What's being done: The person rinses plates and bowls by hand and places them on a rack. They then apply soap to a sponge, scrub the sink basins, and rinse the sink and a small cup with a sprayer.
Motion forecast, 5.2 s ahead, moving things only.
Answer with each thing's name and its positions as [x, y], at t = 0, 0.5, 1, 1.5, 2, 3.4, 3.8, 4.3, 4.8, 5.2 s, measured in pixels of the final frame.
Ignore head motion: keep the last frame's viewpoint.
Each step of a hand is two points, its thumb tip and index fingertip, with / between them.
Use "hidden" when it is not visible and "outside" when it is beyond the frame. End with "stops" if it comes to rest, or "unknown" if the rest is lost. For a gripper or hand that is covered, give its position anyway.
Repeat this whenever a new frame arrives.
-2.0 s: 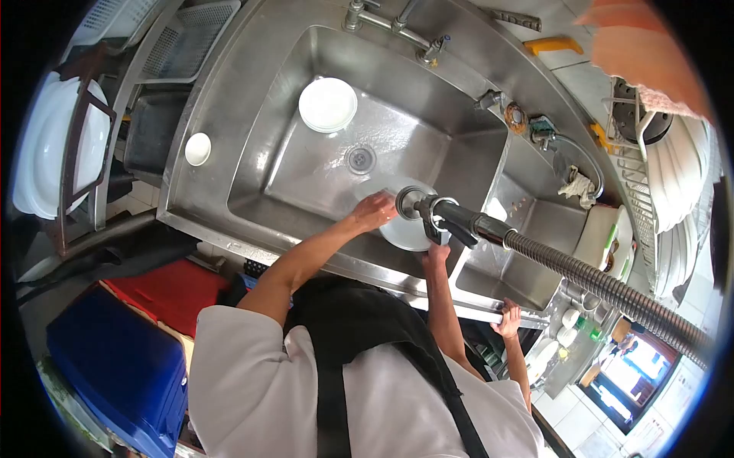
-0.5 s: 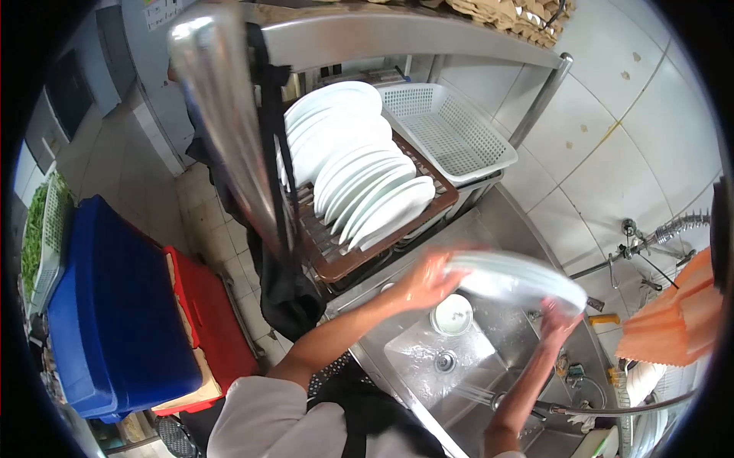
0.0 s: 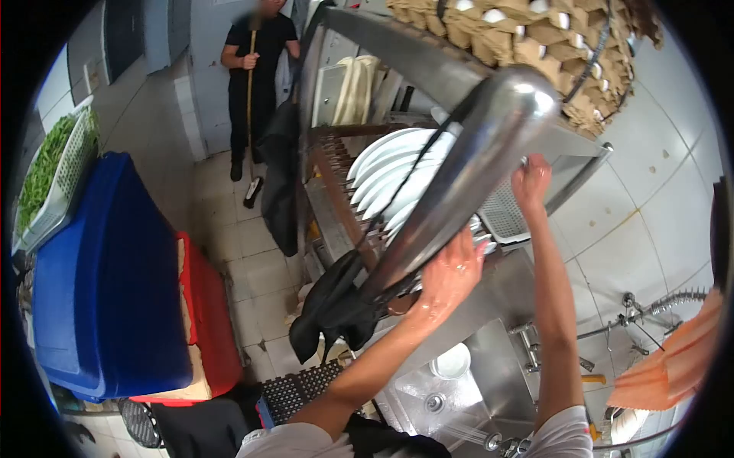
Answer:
stack of white plates: [473, 232] [467, 232] [449, 274] stops
white bowl: [451, 361] [451, 361] [451, 361] [448, 363] [436, 412] [494, 456] outside outside hidden hidden
white bowl: hidden hidden hidden hidden hidden [441, 433] [433, 425] [451, 438] [454, 438] [468, 442]
left hand: [484, 247]/[465, 220] [484, 244]/[462, 214] [496, 367]/[500, 356] [440, 382]/[440, 378] [427, 430]/[426, 428] [422, 441]/[429, 431] [424, 446]/[426, 435] [457, 423]/[458, 425] [449, 457]/[448, 448] [466, 442]/[462, 439]
right hand: [515, 164]/[514, 140] [438, 122]/[431, 113] [462, 429]/[453, 432] outside outside outside outside outside [447, 443]/[452, 443] [482, 453]/[466, 447]

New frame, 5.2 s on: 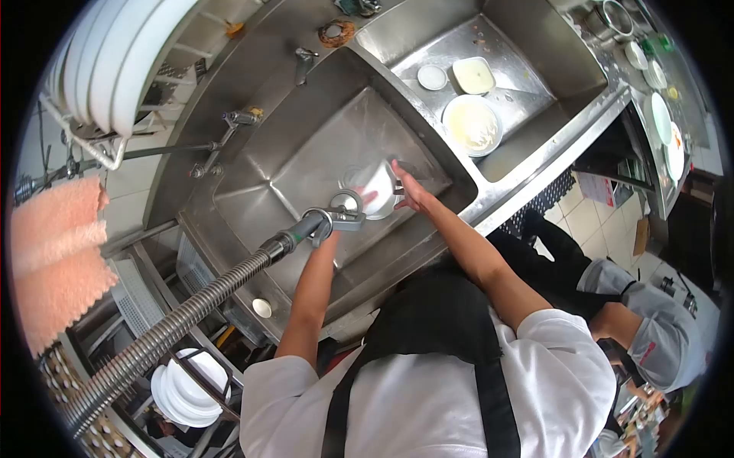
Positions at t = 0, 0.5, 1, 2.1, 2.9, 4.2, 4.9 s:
white bowl: [373, 189] [360, 191] [388, 155] hidden hidden hidden hidden
white bowl: hidden hidden hidden [373, 196] [395, 182] [401, 175] [425, 159]
left hand: [370, 200]/[369, 198] [325, 212]/[334, 204] [379, 190]/[381, 189] [382, 203]/[371, 194] [367, 181]/[377, 177] [402, 206]/[403, 194] [350, 207]/[356, 201]
right hand: [391, 166]/[389, 173] [390, 168]/[383, 180] [424, 154]/[411, 144] unknown

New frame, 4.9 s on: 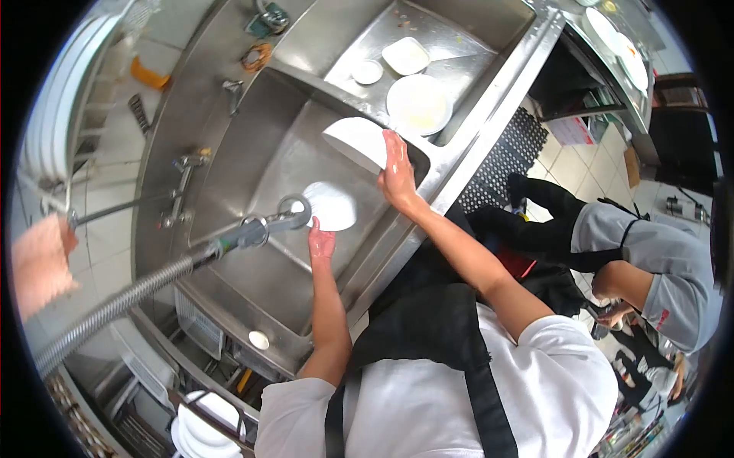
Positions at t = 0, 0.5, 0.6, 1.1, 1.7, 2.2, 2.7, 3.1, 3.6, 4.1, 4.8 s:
white bowl: [358, 143] [330, 198] [320, 208] [372, 175] [400, 207] [435, 164] [486, 59] hidden hidden hidden hidden
white bowl: [328, 207] [290, 273] [286, 283] [311, 276] [348, 241] [367, 163] [416, 51] [446, 40] outside hidden outside
left hand: [312, 218]/[318, 211] [276, 300]/[277, 286] [274, 311]/[273, 296] [315, 297]/[314, 290] [377, 295]/[377, 295] [407, 239]/[391, 227] [447, 88]/[442, 63] [563, 66]/[570, 5] unknown
right hand: [390, 168]/[386, 133] [330, 199]/[314, 196] [331, 204]/[312, 203] [403, 161]/[394, 143] [410, 181]/[397, 189] [445, 125]/[408, 131] [490, 24]/[457, 20] [476, 18]/[459, 4] unknown

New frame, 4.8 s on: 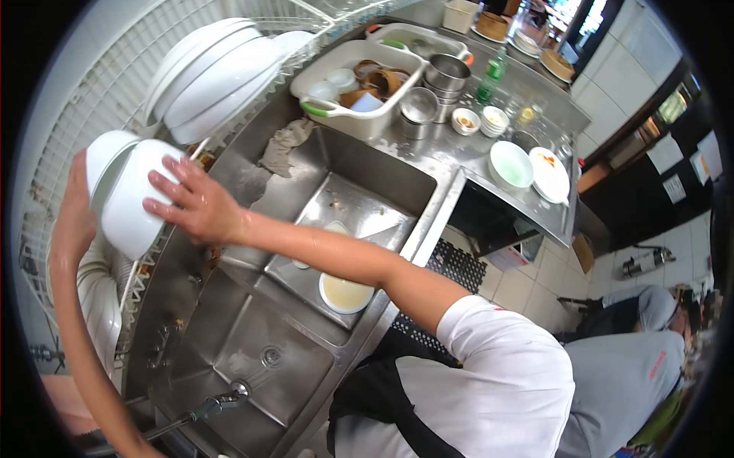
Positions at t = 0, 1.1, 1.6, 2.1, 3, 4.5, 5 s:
green dish soap bottle: [491, 77] [487, 65] [497, 71] [496, 95] [426, 121] [366, 200] [362, 203]
blue sponge: [367, 104] [367, 104] [367, 104] [367, 104] [355, 82] [260, 372] [259, 375]
left hand: [89, 188]/[89, 146] [348, 222]/[332, 221] [344, 219]/[340, 227] [321, 254]/[316, 256] [360, 95]/[349, 95] [253, 381]/[248, 377] [252, 390]/[246, 383]
right hand: [179, 220]/[154, 208] [486, 65]/[505, 58] [504, 64]/[503, 61] [501, 69]/[503, 65] [426, 130]/[429, 99] [371, 210]/[349, 180] [373, 214]/[348, 184]

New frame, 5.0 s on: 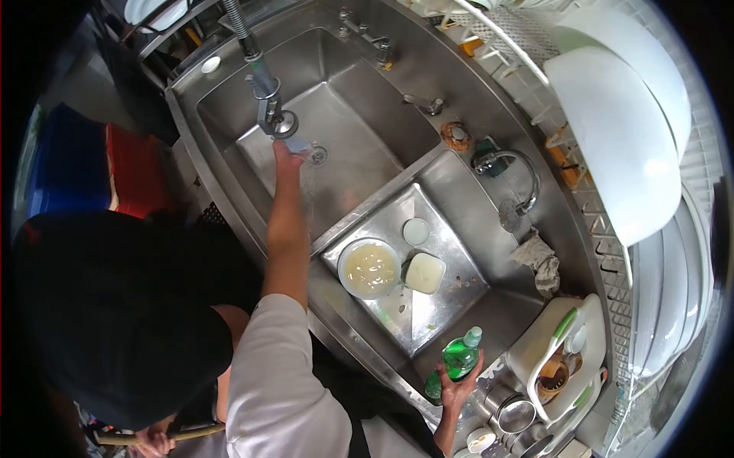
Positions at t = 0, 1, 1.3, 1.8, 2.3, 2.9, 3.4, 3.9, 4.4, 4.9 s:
green dish soap bottle: [455, 363] [448, 361] [464, 339] [525, 342] [521, 355] [507, 380] [503, 389] [480, 434] [484, 440] [473, 433]
blue sponge: [298, 147] [303, 146] [388, 210] [450, 313] [446, 343] [443, 373] [440, 345] [412, 354] [259, 249] [189, 181]
left hand: [282, 132]/[293, 127] [293, 131]/[298, 132] [387, 190]/[399, 194] [456, 297]/[458, 286] [448, 329]/[452, 318] [453, 351]/[446, 350] [440, 322]/[443, 323] [416, 332]/[416, 327] [243, 230]/[246, 225] [173, 166]/[178, 161]
right hand: [439, 368]/[481, 351] [433, 370]/[476, 349] [456, 363]/[485, 331] [512, 345]/[501, 325] [508, 361]/[501, 349] [503, 388]/[496, 376] [489, 398]/[491, 380] [480, 436]/[495, 448] [483, 435]/[486, 445] [283, 228]/[294, 210]

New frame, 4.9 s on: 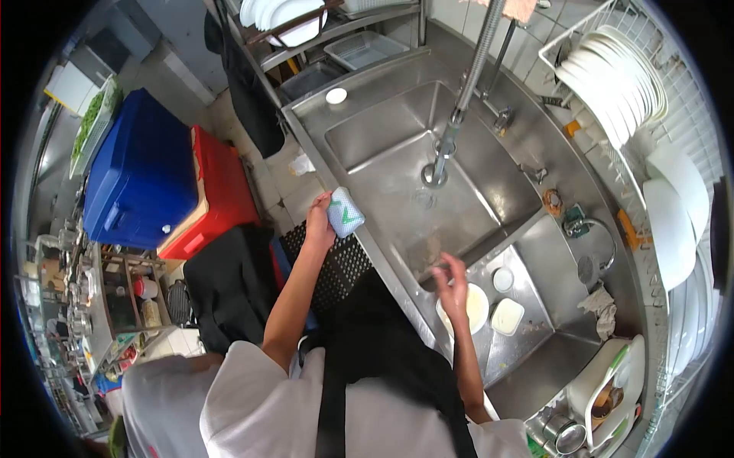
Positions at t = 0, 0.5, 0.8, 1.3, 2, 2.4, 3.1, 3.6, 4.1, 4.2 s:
blue sponge: [344, 213] [323, 140] [320, 110] [305, 107] [322, 103] [415, 60] [426, 128] [444, 172] [426, 243] [404, 245]
small white cup: [336, 96] [336, 96] [336, 96] [336, 96] [361, 96] [404, 183] hidden hidden hidden hidden
left hand: [326, 194]/[332, 190] [313, 124]/[317, 126] [319, 97]/[323, 100] [307, 96]/[309, 99] [335, 105]/[330, 97] [420, 61]/[422, 60] [436, 136]/[438, 128] [444, 180]/[451, 181] [426, 252]/[438, 254] [403, 251]/[413, 257]
right hand: [444, 270]/[453, 256] [429, 212]/[420, 210] [443, 85]/[452, 85] [515, 114]/[515, 114] [357, 91]/[365, 85] [401, 168]/[410, 172] [405, 229]/[413, 235] [398, 236]/[403, 246] [395, 244]/[405, 260] [395, 245]/[404, 261]

